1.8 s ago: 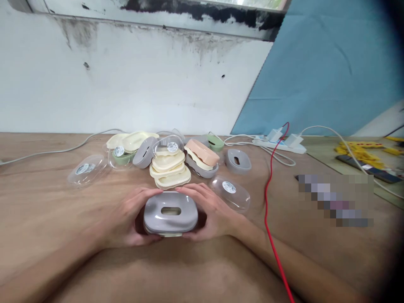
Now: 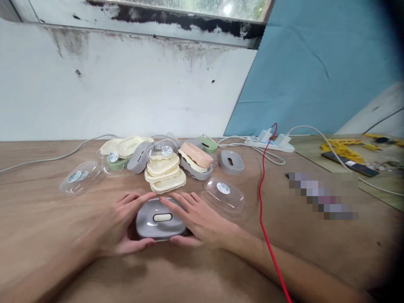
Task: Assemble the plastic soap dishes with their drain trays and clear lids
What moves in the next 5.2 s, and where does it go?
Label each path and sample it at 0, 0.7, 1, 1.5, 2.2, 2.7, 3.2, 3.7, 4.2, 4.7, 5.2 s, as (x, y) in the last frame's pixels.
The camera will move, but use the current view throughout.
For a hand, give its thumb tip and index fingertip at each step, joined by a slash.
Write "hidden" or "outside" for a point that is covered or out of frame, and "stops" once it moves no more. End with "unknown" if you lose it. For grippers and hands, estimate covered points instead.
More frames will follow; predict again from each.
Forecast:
gray slotted soap dish: (162, 219) (160, 208) (161, 211) (165, 218) (163, 219) (164, 218) (164, 219) (166, 220) (166, 225) (166, 222) (166, 221)
cream drain tray: (162, 217) (160, 207) (162, 211) (165, 216) stops
clear lid with sticker: (224, 194) hidden hidden hidden (232, 194) (210, 194) (207, 205) (198, 198) (170, 218) (166, 215) (166, 216)
left hand: (152, 238)/(157, 195) (152, 221)/(152, 190) (152, 227)/(154, 193) (154, 234)/(156, 195) (153, 235)/(156, 197) (154, 234)/(156, 197) (154, 235)/(156, 197) (157, 239)/(158, 197) (156, 239)/(168, 212) (153, 239)/(159, 210) (154, 238)/(157, 213)
right hand: (168, 246)/(160, 200) (199, 178)/(204, 166) (201, 174)/(205, 155) (204, 171)/(204, 163) (190, 191)/(192, 185) (205, 197)/(204, 184) (197, 216)/(190, 190) (190, 213)/(192, 192) (174, 256)/(173, 203) (173, 247)/(172, 198) (174, 244)/(171, 201)

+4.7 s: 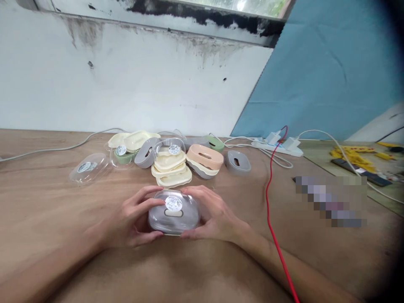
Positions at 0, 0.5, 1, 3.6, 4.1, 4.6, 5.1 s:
gray slotted soap dish: (174, 216) (173, 215) (173, 215) (169, 207) (169, 209) stops
cream drain tray: (174, 214) (173, 212) (173, 212) (170, 203) (170, 207) stops
clear lid with sticker: (174, 210) (173, 210) (173, 209) (169, 201) (169, 204) (169, 206) (167, 203)
left hand: (160, 231)/(167, 204) (161, 230)/(166, 207) (160, 227)/(164, 199) (102, 166)/(91, 156) (150, 211)/(159, 190) (155, 222)/(166, 195) (153, 223)/(162, 196)
right hand: (180, 240)/(181, 193) (181, 237)/(180, 196) (182, 240)/(178, 194) (183, 226)/(177, 191) (182, 233)/(176, 190) (180, 236)/(173, 190) (181, 237)/(175, 192)

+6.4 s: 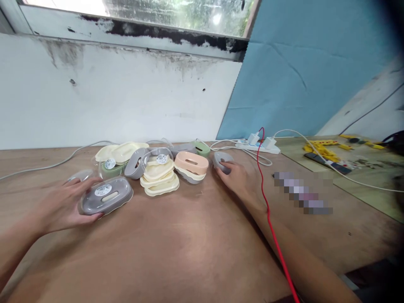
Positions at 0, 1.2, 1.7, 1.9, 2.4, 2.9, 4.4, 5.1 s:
gray slotted soap dish: (222, 161) (166, 212) (165, 210) (166, 210) (166, 210) (166, 210) (205, 178) (175, 211)
cream drain tray: (162, 187) (162, 187) (162, 187) (162, 187) (162, 187) (162, 187) (169, 202) (161, 231)
clear lid with sticker: (80, 178) (77, 181) (74, 180) (73, 181) (74, 184) stops
left hand: (101, 207)/(102, 182) (88, 182)/(71, 177) (85, 179)/(68, 176) (84, 181)/(66, 176) (97, 175)/(92, 174) (142, 185)/(146, 186) (151, 217)/(154, 216) (153, 236)/(151, 216)
right hand: (218, 168)/(218, 164) (181, 235)/(173, 222) (178, 238)/(170, 215) (178, 234)/(168, 213) (190, 187)/(187, 183) (195, 182)/(192, 180) (226, 173)/(196, 178) (181, 233)/(173, 194)

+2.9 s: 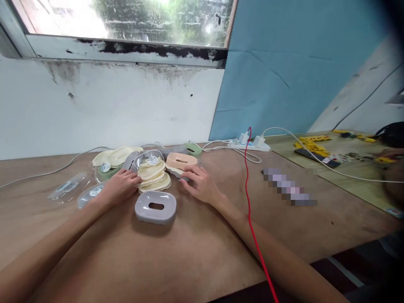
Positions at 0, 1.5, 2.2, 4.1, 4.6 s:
gray slotted soap dish: (156, 207) (191, 176) (163, 207) (157, 212) (156, 215)
cream drain tray: (155, 185) (158, 200) (150, 226) (157, 211) (156, 214)
clear lid with sticker: (71, 186) (71, 186) (71, 186) hidden (124, 199)
left hand: (135, 185)/(139, 187) (141, 213)/(143, 212) (143, 231)/(140, 212) unknown
right hand: (183, 181)/(181, 179) (206, 169)/(182, 176) (167, 226)/(160, 191) (163, 233)/(154, 194) (164, 237)/(157, 186)

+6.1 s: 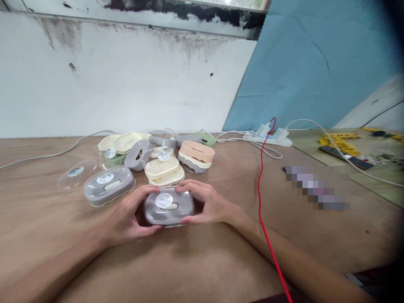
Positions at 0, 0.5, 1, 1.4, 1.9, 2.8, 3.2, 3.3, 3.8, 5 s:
gray slotted soap dish: (169, 209) (170, 209) (170, 207) (169, 208) (168, 206) (239, 136) (234, 149) (233, 151) (233, 153) (238, 154)
cream drain tray: (169, 206) (170, 206) (170, 205) (169, 205) (167, 215) (228, 143) hidden hidden hidden hidden
clear lid with sticker: (167, 204) (168, 204) (169, 203) (167, 201) (167, 194) (244, 132) (235, 146) (233, 148) (234, 150) (238, 149)
left hand: (159, 223)/(161, 191) (159, 225)/(161, 190) (159, 225)/(159, 191) (158, 223)/(158, 189) (153, 221)/(155, 187) (155, 215)/(154, 186) (152, 206)/(156, 190) (152, 207)/(156, 190) (153, 207)/(156, 191) (150, 204)/(154, 190)
right hand: (182, 229)/(176, 192) (182, 228)/(177, 194) (181, 227)/(172, 186) (179, 235)/(169, 181) (180, 212)/(175, 186) (240, 145)/(241, 139) (235, 157)/(241, 144) (234, 159)/(239, 147) (229, 162)/(237, 151) (207, 163)/(206, 158)

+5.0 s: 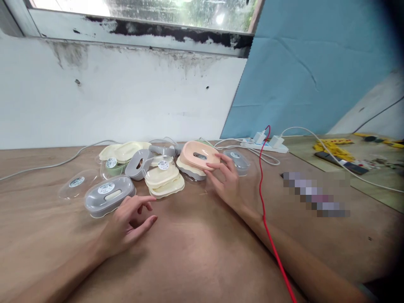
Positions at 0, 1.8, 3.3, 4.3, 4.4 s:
pink slotted soap dish: (200, 156) (130, 183) (168, 221) stops
cream drain tray: (191, 168) (184, 194) (169, 239) stops
left hand: (151, 214)/(154, 200) (113, 203)/(121, 184) (151, 242)/(161, 205) (151, 239)/(161, 207) (151, 237)/(161, 206)
right hand: (206, 172)/(205, 167) (204, 189)/(199, 188) (180, 245)/(168, 201) stops

